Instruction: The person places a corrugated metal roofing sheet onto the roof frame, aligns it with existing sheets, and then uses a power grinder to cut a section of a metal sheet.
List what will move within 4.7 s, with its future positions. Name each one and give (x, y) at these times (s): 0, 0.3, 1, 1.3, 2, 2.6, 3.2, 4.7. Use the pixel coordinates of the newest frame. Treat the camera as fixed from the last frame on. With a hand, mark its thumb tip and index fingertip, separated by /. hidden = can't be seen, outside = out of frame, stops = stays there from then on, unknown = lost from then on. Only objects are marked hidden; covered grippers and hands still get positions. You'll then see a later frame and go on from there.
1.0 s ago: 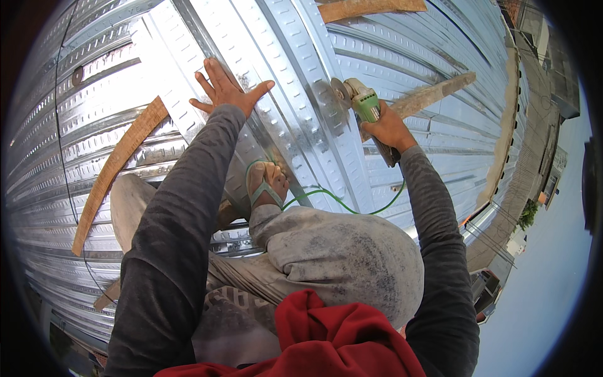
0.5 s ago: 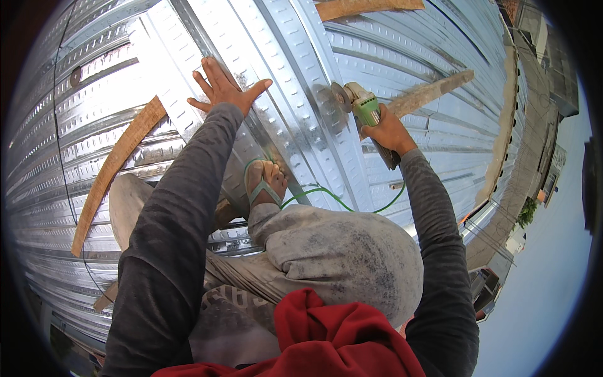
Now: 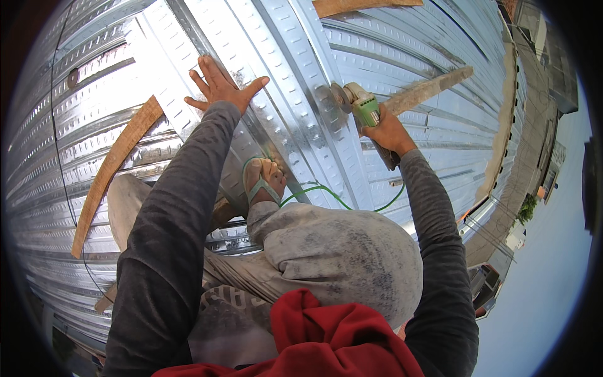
green angle grinder: (367, 113) (368, 115) (370, 124) (371, 126) (374, 131) (374, 134) (378, 143) hidden
right hand: (367, 130)/(372, 111) (368, 132)/(373, 112) (370, 140)/(377, 119) (370, 142)/(377, 121) (372, 148)/(379, 129) (373, 151)/(380, 132) (377, 159)/(384, 145) unknown

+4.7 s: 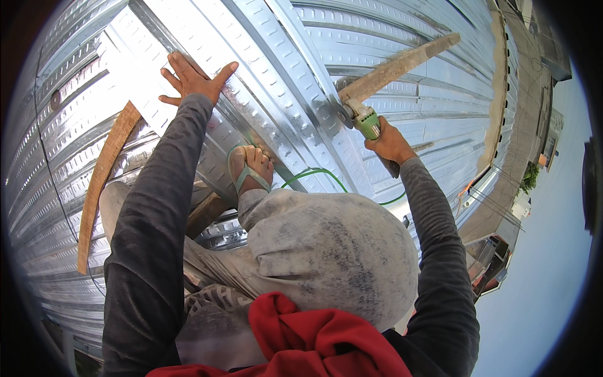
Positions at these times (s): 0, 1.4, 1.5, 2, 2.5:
green angle grinder: hidden (370, 131) (369, 129) (385, 158) (416, 239)

